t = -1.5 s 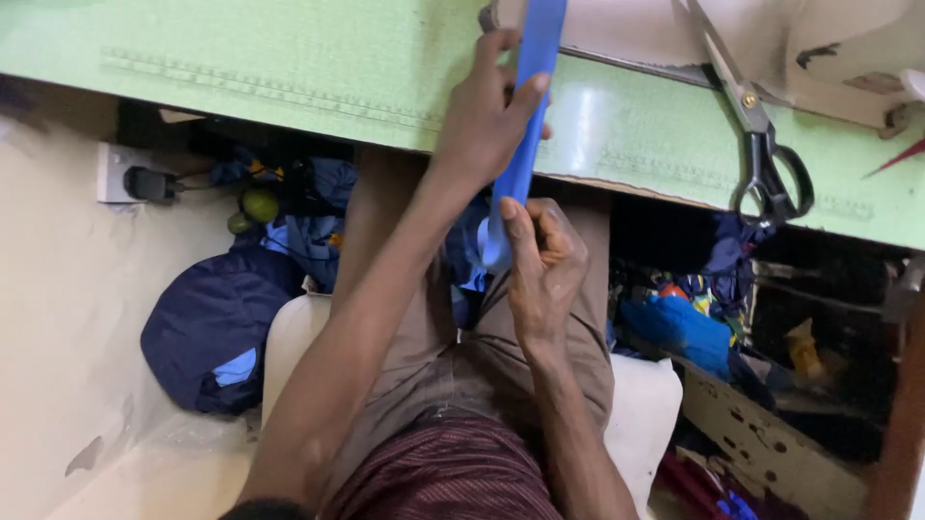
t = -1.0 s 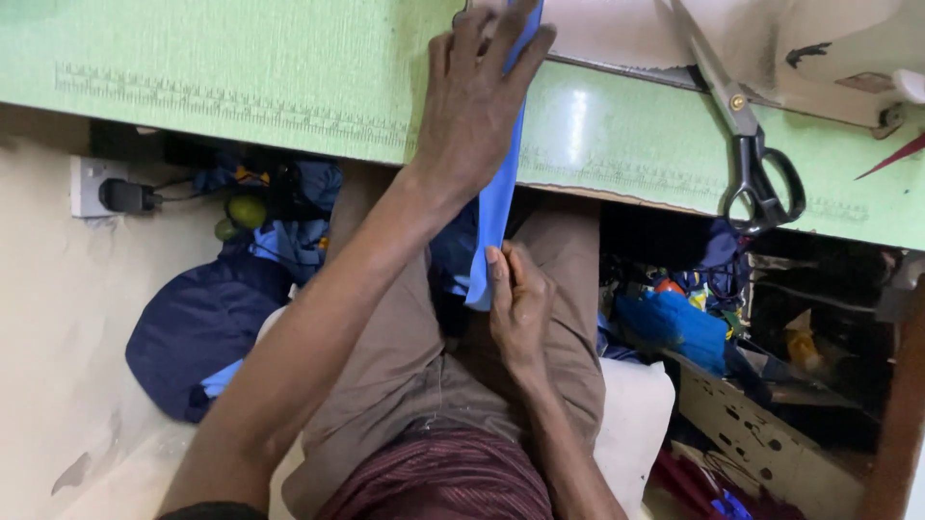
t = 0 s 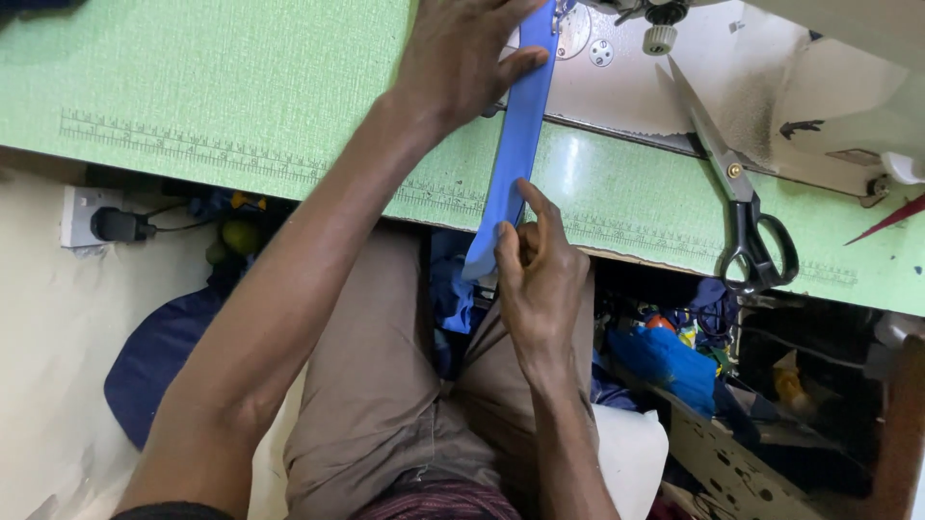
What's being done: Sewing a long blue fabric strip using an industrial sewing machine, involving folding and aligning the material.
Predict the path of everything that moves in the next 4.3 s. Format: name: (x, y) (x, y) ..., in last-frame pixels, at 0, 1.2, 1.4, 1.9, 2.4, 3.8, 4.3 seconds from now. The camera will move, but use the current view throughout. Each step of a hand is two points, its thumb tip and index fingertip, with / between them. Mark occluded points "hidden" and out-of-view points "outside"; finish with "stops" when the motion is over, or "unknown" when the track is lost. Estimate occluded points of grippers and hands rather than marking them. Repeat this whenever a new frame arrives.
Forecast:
long blue fabric strip: (520, 137) (524, 119) (519, 125) (522, 130) (511, 163) (531, 173) (519, 207)
right hand: (508, 224)/(525, 183) (541, 118)/(545, 75) (540, 99)/(548, 59) (526, 253)/(517, 241) (510, 280)/(498, 288) (502, 298)/(497, 311) (515, 345)/(496, 364)

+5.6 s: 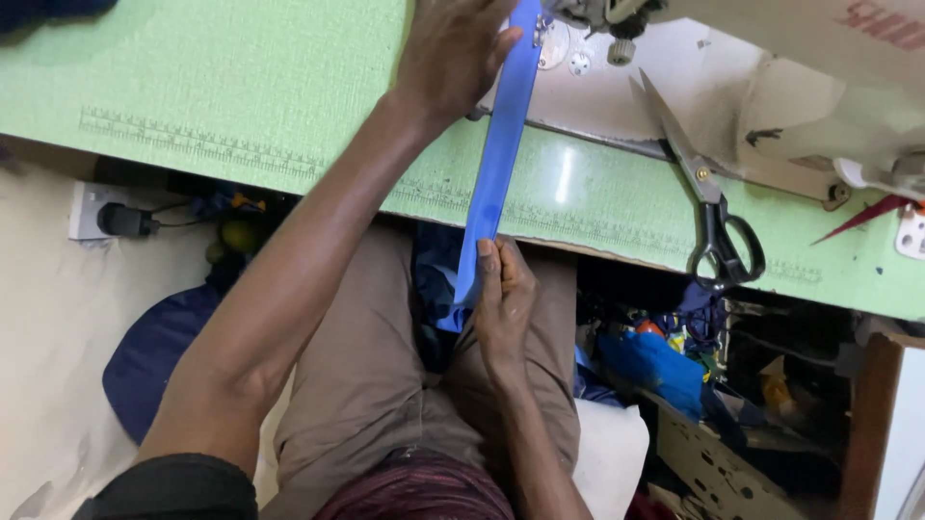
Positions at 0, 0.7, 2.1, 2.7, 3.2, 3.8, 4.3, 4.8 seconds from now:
long blue fabric strip: (502, 144) (489, 174) (501, 168) (492, 216) (480, 248) (494, 239) (502, 239) (497, 257)
right hand: (488, 248)/(485, 280) (490, 262)/(486, 291) (478, 266)/(502, 249) (481, 322)/(482, 318) (491, 329)/(476, 333) (481, 308)/(479, 305) (497, 324)/(488, 333) (495, 339)/(490, 365)

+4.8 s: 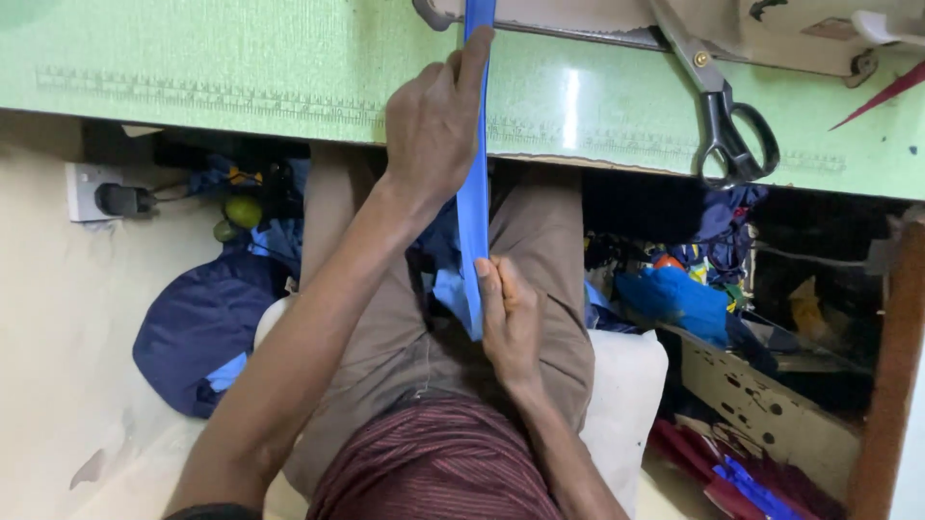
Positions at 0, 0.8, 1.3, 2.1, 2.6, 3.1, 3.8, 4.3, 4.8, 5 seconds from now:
long blue fabric strip: (474, 181) (462, 99) (471, 74) (472, 116) (464, 102) (466, 64) (469, 73) (471, 76) (470, 75) (471, 66)
left hand: (463, 75)/(480, 41) (473, 36)/outside (472, 25)/outside (432, 77)/(493, 29) (477, 70)/(496, 12) (469, 31)/outside (447, 193)/(455, 165) (466, 215)/(462, 214) (461, 226)/(464, 227) (462, 228)/(470, 222)
right hand: (484, 268)/(484, 297) (460, 212)/(460, 238) (471, 168)/(480, 209) (468, 210)/(483, 186) (453, 161)/(467, 127) (458, 73)/(469, 30) (460, 204)/(467, 195) (469, 221)/(477, 221) (475, 232)/(477, 240) (484, 234)/(484, 243)

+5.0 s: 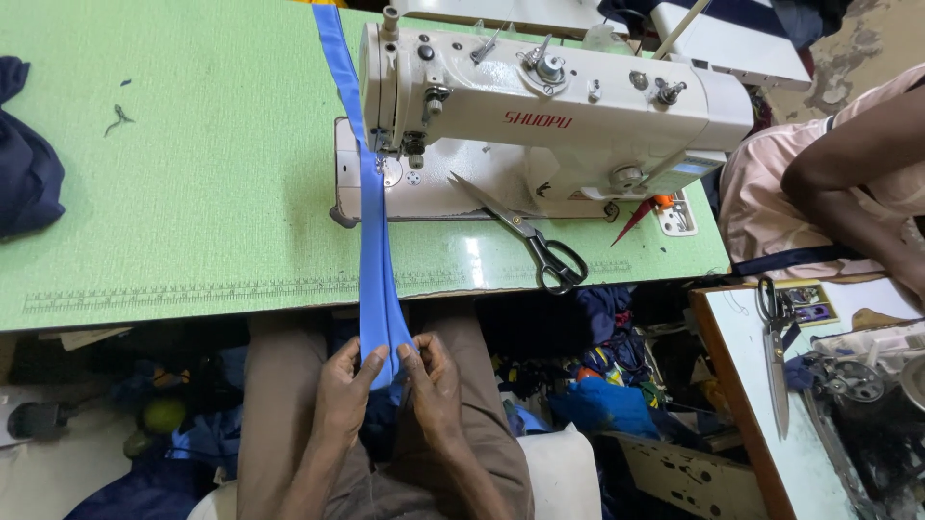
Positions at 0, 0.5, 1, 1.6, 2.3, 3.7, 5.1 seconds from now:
long blue fabric strip: (374, 238) (382, 271) (383, 276) (389, 279) (378, 289) (381, 242) (371, 201)
left hand: (386, 345)/(393, 343) (390, 346)/(389, 335) (399, 352)/(388, 359) (375, 246)/(359, 225) (358, 231)/(365, 206) (376, 219)/(360, 185) (370, 237)/(381, 218)
right hand: (403, 345)/(406, 354) (411, 347)/(403, 355) (407, 339)/(399, 336) (395, 337)/(394, 352) (398, 375)/(398, 394) (381, 285)/(385, 277) (377, 247)/(376, 230)

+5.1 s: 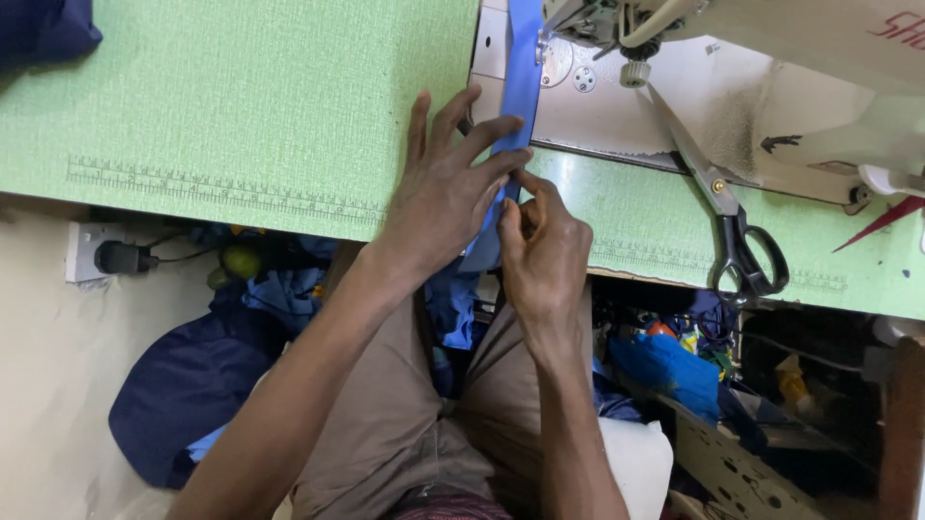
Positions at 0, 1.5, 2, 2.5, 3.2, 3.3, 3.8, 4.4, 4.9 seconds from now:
long blue fabric strip: (516, 116) (527, 124) (518, 96) (525, 89) (498, 113) stops
left hand: (504, 177)/(529, 154) outside outside outside outside outside outside outside (429, 236)/(450, 221)
right hand: (513, 200)/(516, 170) (635, 109)/(616, 124) (684, 110)/(660, 104) (710, 128)/(691, 123) (737, 154)/(735, 150) (741, 139)/(741, 135) (674, 54)/(687, 51) (557, 65)/(577, 55) (683, 264)/(690, 244)

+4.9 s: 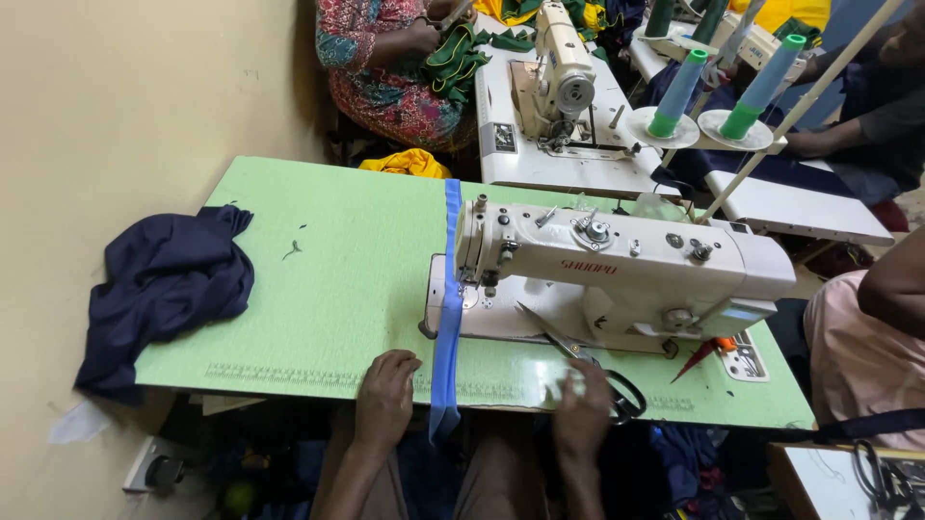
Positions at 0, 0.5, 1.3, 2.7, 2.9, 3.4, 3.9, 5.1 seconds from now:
left hand: (407, 375)/(419, 362) (409, 405)/(420, 376) (415, 438)/(418, 394) stops
right hand: (567, 379)/(565, 364) (591, 403)/(604, 398) (453, 437)/(466, 417) (448, 436)/(450, 439) stops

